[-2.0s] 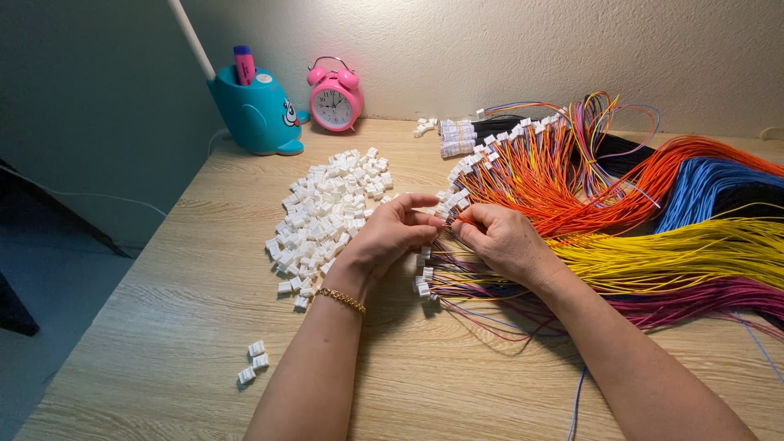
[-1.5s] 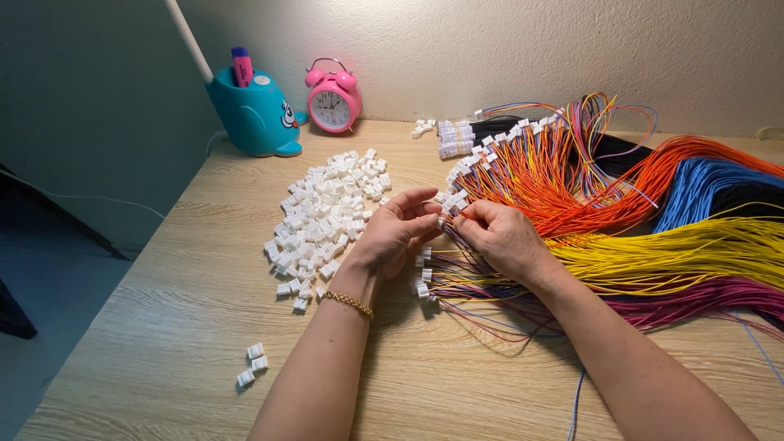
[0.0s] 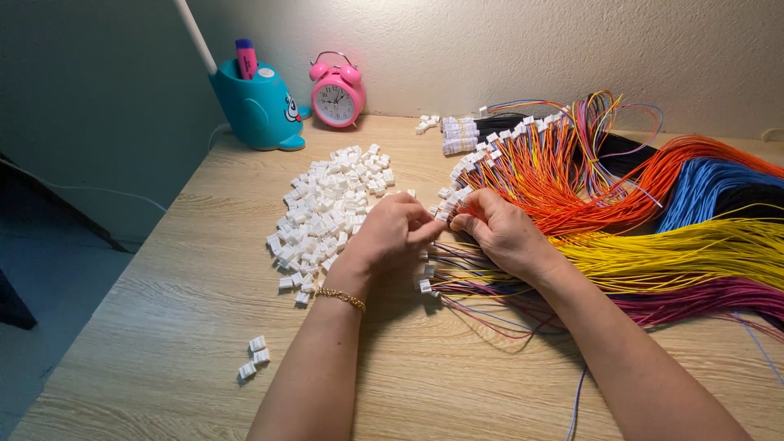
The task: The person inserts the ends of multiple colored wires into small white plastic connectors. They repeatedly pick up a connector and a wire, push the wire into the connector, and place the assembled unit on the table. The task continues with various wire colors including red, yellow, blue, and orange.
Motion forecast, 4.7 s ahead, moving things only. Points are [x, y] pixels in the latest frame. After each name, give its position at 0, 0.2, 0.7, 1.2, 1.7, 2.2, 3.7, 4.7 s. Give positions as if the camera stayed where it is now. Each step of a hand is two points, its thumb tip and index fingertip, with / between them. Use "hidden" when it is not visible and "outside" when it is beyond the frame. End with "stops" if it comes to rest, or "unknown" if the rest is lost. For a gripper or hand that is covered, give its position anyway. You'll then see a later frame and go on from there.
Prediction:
white connector with colored wires: [424, 252] [431, 243] [452, 214] stops
left hand: [442, 224]/[435, 226] [442, 246]/[438, 239] [453, 220]/[458, 205] [454, 215]/[459, 209] [454, 214]/[455, 212] [452, 216]/[458, 213] [447, 213]/[453, 205] [449, 214]/[454, 205]

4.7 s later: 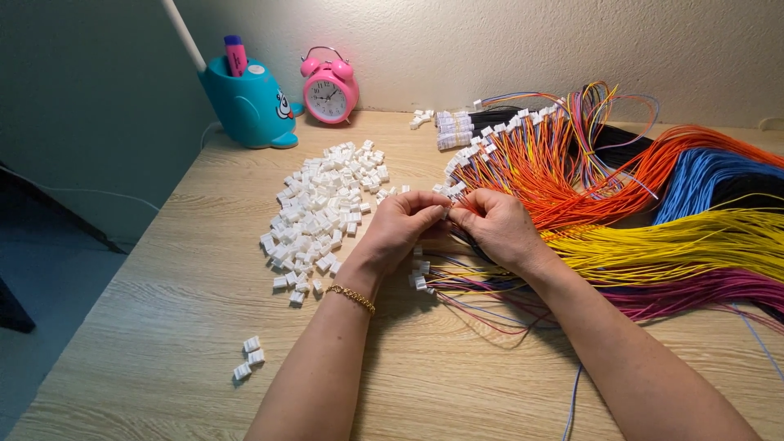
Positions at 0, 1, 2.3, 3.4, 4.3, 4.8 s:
white connector with colored wires: hidden [418, 248] [426, 240] [433, 219] [438, 221] [440, 212]
left hand: [443, 210]/[448, 200] [443, 206]/[449, 195] [426, 240]/[431, 234] [436, 223]/[437, 192] [439, 224]/[439, 195] [442, 214]/[439, 190]
right hand: [454, 213]/[454, 212] [451, 227]/[451, 221] [452, 215]/[448, 218] [452, 220]/[454, 222] [450, 220]/[454, 218] [464, 190]/[459, 192]

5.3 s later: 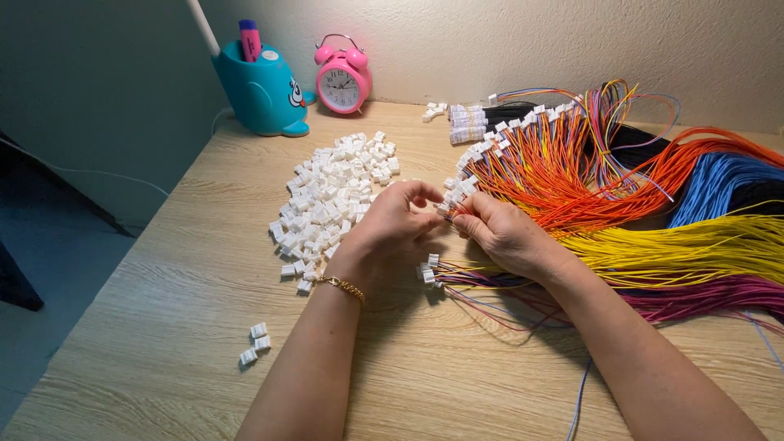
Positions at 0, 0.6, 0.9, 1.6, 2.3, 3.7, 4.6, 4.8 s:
white connector with colored wires: [432, 260] [443, 272] [448, 221] [454, 210] [448, 211] [450, 214] [463, 209] [460, 208]
left hand: [440, 223]/[442, 200] [454, 272]/[448, 266] [442, 234]/[450, 224] [457, 212]/[457, 201] [446, 212]/[452, 202] [449, 212]/[450, 195] [463, 206]/[459, 199] [459, 204]/[456, 202]

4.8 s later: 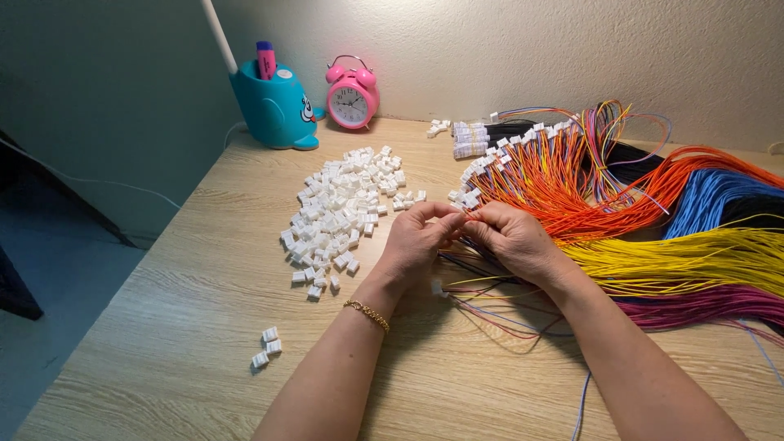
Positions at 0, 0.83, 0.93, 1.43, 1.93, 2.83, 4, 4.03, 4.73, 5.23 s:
white connector with colored wires: [464, 219] [448, 222] [448, 221] hidden hidden hidden hidden hidden hidden hidden
white connector with colored wires: [433, 250] [433, 250] [433, 250] [440, 240] [447, 232] [449, 231] [457, 228] [456, 228] [458, 215] [464, 222]
left hand: [464, 216]/[461, 214] [445, 209]/[456, 201] [438, 213]/[451, 203] [443, 247]/[442, 237] [452, 254]/[459, 230] [450, 233]/[459, 218] [457, 227]/[460, 213] [457, 228]/[460, 214] [463, 221]/[460, 207] [468, 221]/[465, 215]
right hand: [465, 224]/[461, 230] [460, 229]/[460, 233] [462, 234]/[459, 237] [466, 218]/[464, 228] [462, 223]/[462, 231] [471, 232]/[470, 236] [467, 224]/[467, 231] [467, 224]/[466, 230] [466, 218]/[468, 215] [463, 226]/[464, 223]

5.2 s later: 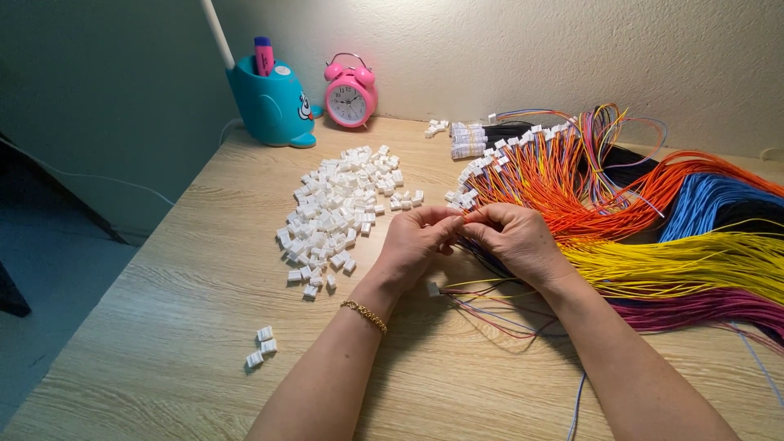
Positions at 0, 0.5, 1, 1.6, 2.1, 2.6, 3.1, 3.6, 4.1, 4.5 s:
white connector with colored wires: [461, 220] [456, 217] [452, 221] [448, 222] [448, 222] [446, 222] [444, 222] [447, 219] stops
left hand: [464, 219]/[461, 214] [452, 214]/[455, 203] [450, 215]/[452, 202] [446, 214]/[446, 198] [446, 214]/[446, 198] [445, 213]/[444, 198] [443, 214]/[444, 196] [447, 210]/[443, 194] stops
right hand: [460, 224]/[460, 221] [459, 222]/[457, 222] [465, 226]/[465, 225] [465, 223]/[466, 225] [463, 225]/[466, 228] [478, 205]/[477, 209] [475, 203]/[470, 215] [463, 223]/[462, 229] stops

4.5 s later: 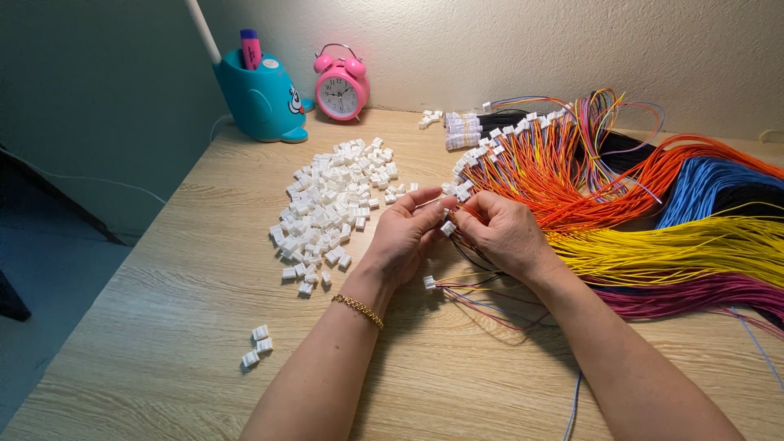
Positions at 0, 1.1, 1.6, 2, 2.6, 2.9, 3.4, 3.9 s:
white connector with colored wires: [429, 282] [429, 282] [429, 282] [437, 273] [452, 220] [454, 220] [452, 219] [453, 213]
left hand: [445, 203]/[441, 189] [443, 205]/[440, 192] [422, 201]/[429, 186] [443, 286]/[444, 264] [451, 225]/[453, 214] [454, 216]/[453, 211] [455, 212]/[453, 220] [449, 213]/[455, 208]
right hand: [459, 216]/[460, 220] [448, 226]/[445, 233] [455, 223]/[451, 237] [461, 212]/[457, 223] [463, 215]/[458, 224] [463, 223]/[459, 229] [459, 228]/[456, 224] [465, 214]/[466, 218]

